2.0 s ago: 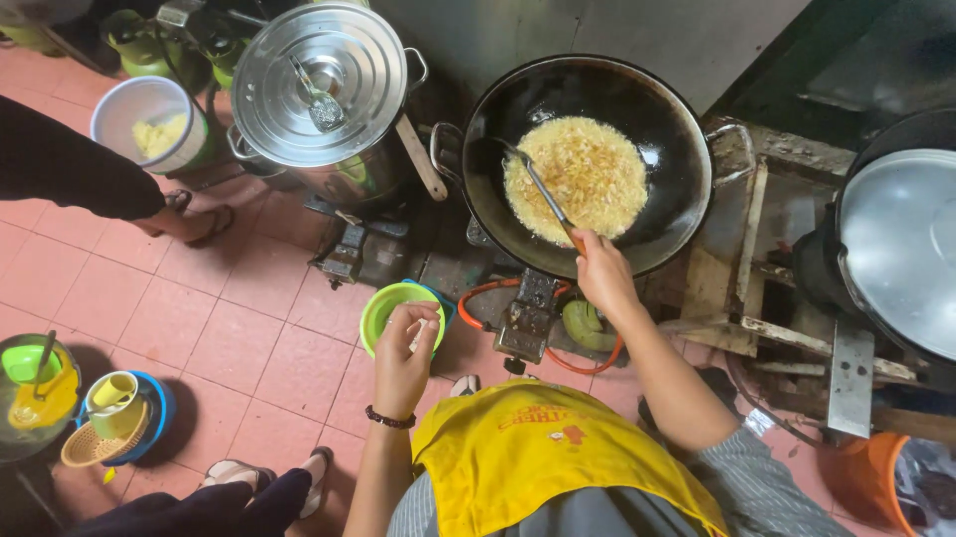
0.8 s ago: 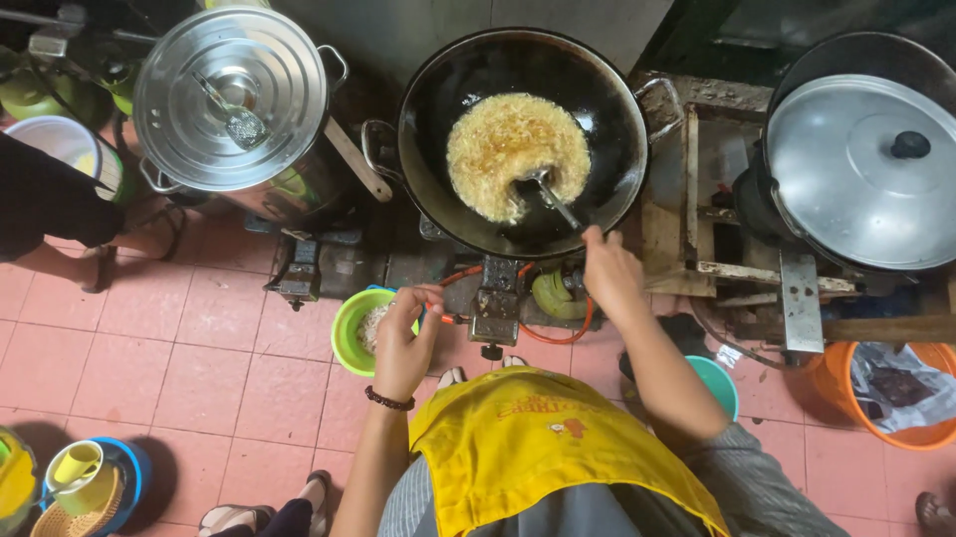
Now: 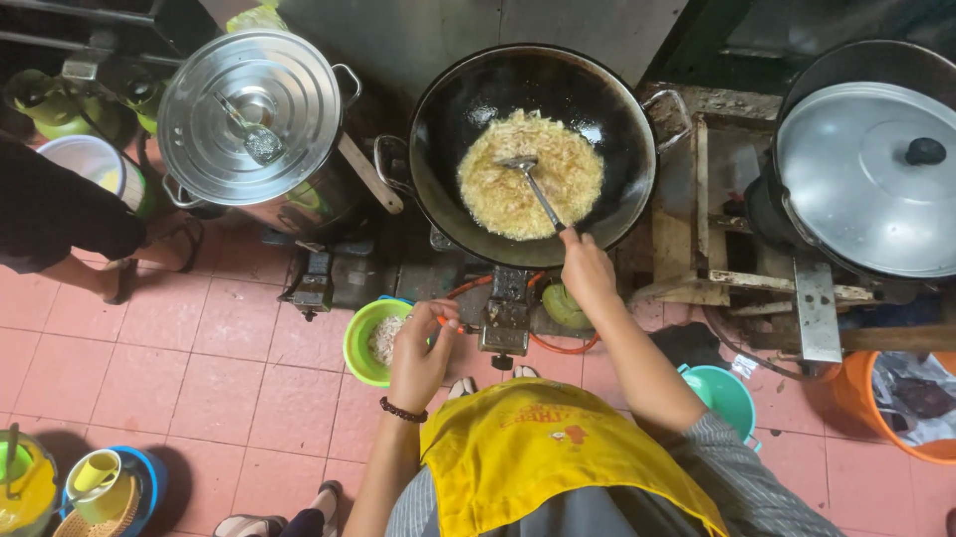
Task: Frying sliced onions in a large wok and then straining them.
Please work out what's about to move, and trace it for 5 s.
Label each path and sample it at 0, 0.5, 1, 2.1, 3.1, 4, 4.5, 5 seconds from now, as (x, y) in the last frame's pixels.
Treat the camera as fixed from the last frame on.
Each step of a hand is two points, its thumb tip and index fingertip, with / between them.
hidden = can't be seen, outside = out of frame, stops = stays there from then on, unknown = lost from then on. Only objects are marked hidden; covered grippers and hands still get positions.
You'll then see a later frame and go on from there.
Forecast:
metal spatula with wooden handle: (541, 197) (568, 257) (545, 217) (561, 244) (621, 208) (541, 160) (621, 131) (604, 181)
left hand: (453, 321)/(451, 318) (461, 325)/(460, 322) (457, 330)/(454, 327) (467, 336)/(466, 333) (458, 337)/(455, 334) (441, 359)/(438, 354) (390, 377)/(387, 372) (384, 354)/(384, 352)
right hand: (575, 252)/(566, 234) (615, 311)/(607, 285) (575, 277)/(576, 256) (610, 298)/(605, 270) (695, 251)/(687, 236) (615, 176)/(606, 157) (673, 191)/(684, 175) (639, 246)/(647, 228)

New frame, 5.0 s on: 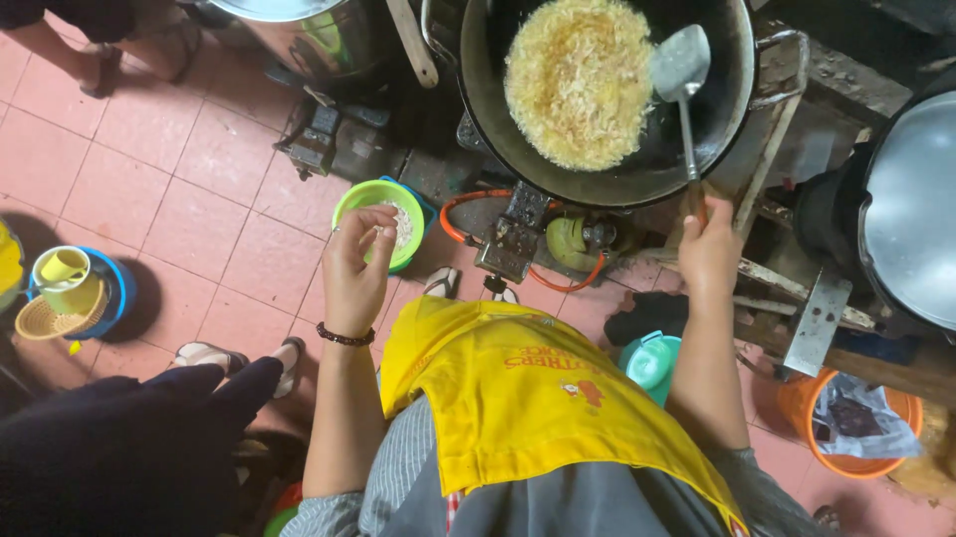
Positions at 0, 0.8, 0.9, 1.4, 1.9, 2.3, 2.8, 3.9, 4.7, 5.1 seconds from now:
metal spatula with wooden handle: (687, 131) (630, 167) (673, 175) (681, 191) (668, 203) (677, 189) (687, 163) (665, 207) (602, 241) (618, 149)
left hand: (392, 229)/(392, 227) (376, 214)/(376, 210) (375, 214)/(375, 210) (379, 216)/(380, 213) (381, 218)/(381, 214) (385, 222)/(382, 217) (389, 229)/(388, 225) (402, 234)/(400, 230) (404, 238)/(403, 233) (396, 239)/(395, 235)
right hand: (690, 217)/(708, 200) (640, 248)/(657, 232) (665, 251)/(683, 238) (666, 265)/(689, 253) (655, 276)/(678, 263) (666, 266)/(685, 254) (678, 237)/(697, 225) (645, 278)/(666, 266) (625, 321)/(634, 285) (614, 227)/(630, 201)

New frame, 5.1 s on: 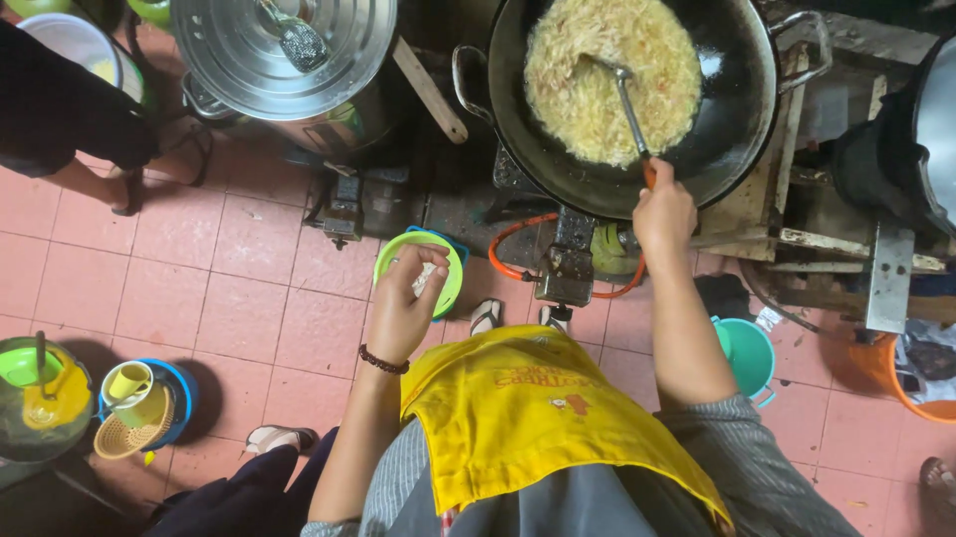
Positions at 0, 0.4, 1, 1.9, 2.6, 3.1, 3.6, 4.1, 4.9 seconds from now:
metal spatula with wooden handle: (629, 113) (644, 108) (605, 203) (652, 235) (643, 234) (640, 174) (631, 165) (704, 152) (678, 168)
left hand: (444, 269)/(441, 265) (449, 268)/(447, 264) (485, 268)/(484, 261) (489, 271)/(487, 264) (492, 270)/(488, 264) (491, 270)/(489, 263) (489, 274)/(486, 268) (479, 276)/(476, 269) (485, 279)/(484, 272)
right hand: (645, 191)/(655, 161) (654, 182)/(662, 151) (635, 287)/(636, 251) (691, 307)/(689, 270) (686, 307)/(686, 267) (669, 252)/(674, 216) (666, 235)/(668, 200) (692, 227)/(712, 208) (673, 253)/(684, 235)

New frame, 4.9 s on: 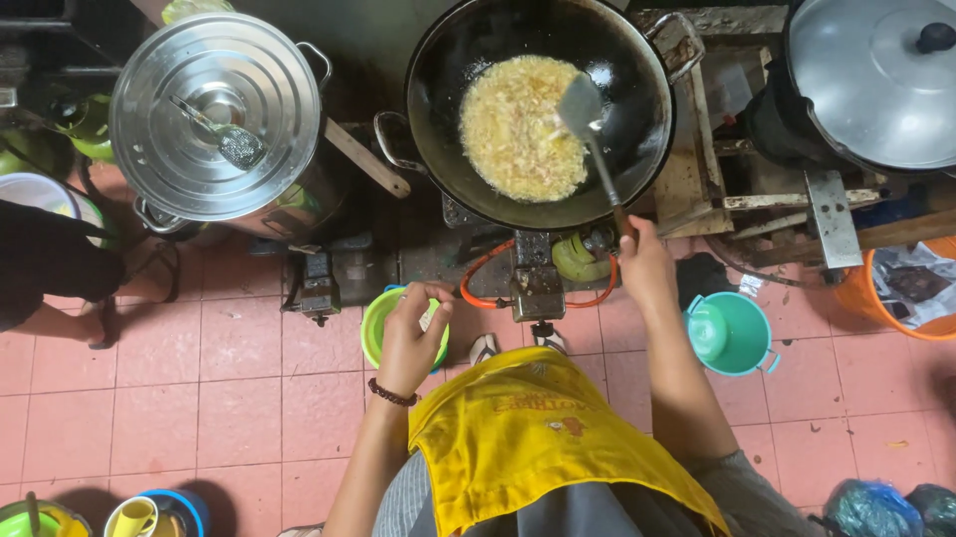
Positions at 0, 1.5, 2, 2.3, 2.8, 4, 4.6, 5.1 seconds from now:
metal spatula with wooden handle: (600, 164) (541, 163) (570, 172) (543, 152) (532, 153) (590, 145) (544, 159) (525, 175)
left hand: (447, 307)/(445, 301) (450, 304)/(448, 299) (447, 305)/(444, 300) (451, 307)/(448, 301) (453, 307)/(450, 300) (454, 308)/(451, 302) (463, 301)/(458, 297) (475, 298)/(472, 293)
right hand: (621, 239)/(627, 221) (582, 230)/(587, 206) (596, 224)/(602, 202) (576, 207)/(583, 185) (569, 208)/(573, 186) (614, 209)/(620, 188) (582, 216)/(587, 192) (565, 223)/(568, 199)

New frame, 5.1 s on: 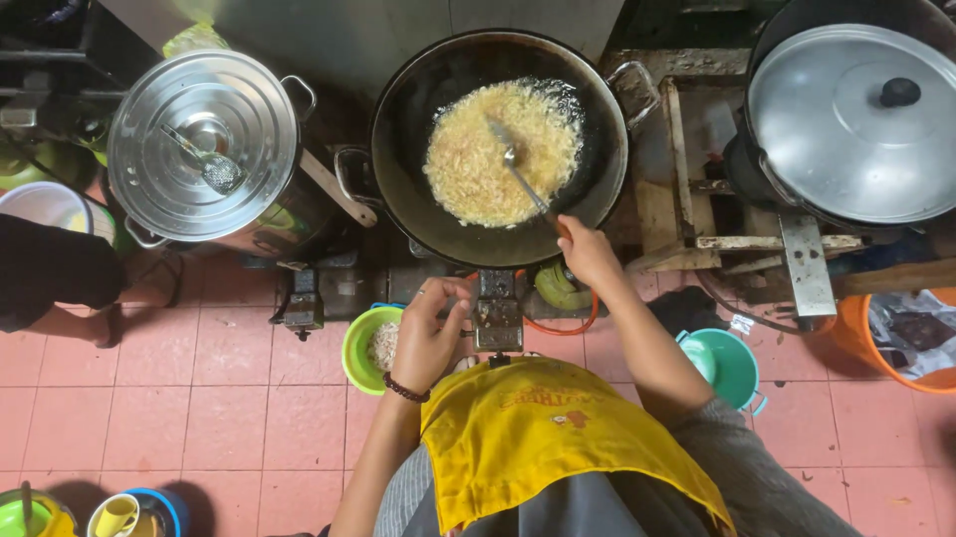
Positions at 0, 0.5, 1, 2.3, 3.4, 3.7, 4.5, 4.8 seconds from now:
metal spatula with wooden handle: (526, 185) (529, 182) (528, 201) (541, 223) (518, 134) (551, 98) (597, 109) (613, 85)
left hand: (467, 302)/(465, 298) (462, 305)/(460, 300) (457, 303)/(455, 300) (449, 303)/(447, 300) (433, 307)/(430, 302) (436, 305)/(434, 302) (445, 302)/(443, 299) (439, 306)/(436, 303)
right hand: (564, 234)/(567, 210) (576, 235)/(573, 210) (557, 242)/(560, 225) (586, 255)/(581, 243) (573, 184)/(557, 163) (589, 162)/(585, 129) (638, 163)/(642, 140) (658, 115)/(663, 107)

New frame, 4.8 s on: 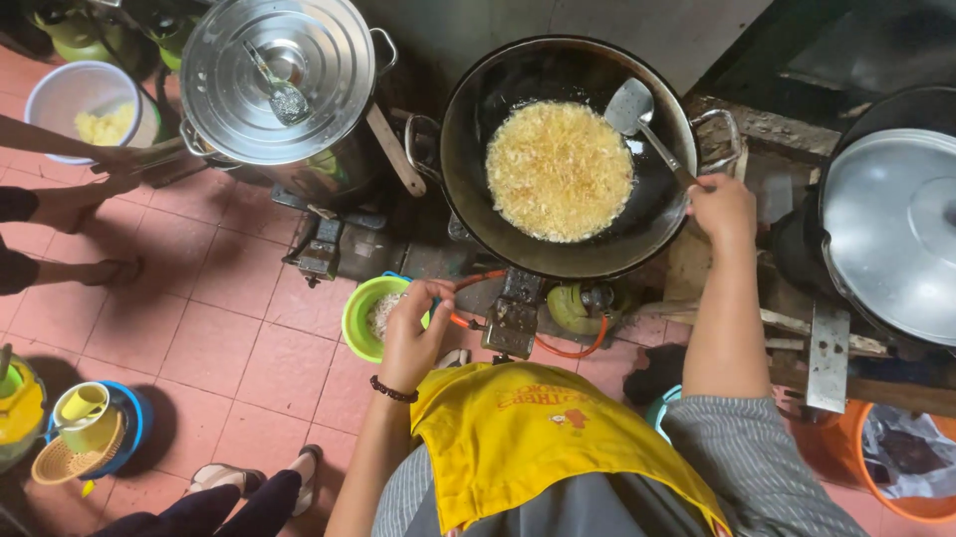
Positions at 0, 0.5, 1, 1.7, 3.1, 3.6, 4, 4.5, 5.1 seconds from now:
metal spatula with wooden handle: (662, 149) (568, 133) (530, 215) (555, 224) (591, 261) (536, 207) (601, 197) (575, 231) (561, 221)
right hand: (695, 188)/(701, 182) (604, 189)/(606, 167) (591, 271)/(586, 243) (586, 285)/(581, 260) (659, 321)/(649, 289) (567, 272)/(571, 247) (615, 266)/(628, 251) (584, 294)/(596, 279) (573, 284)/(585, 268)

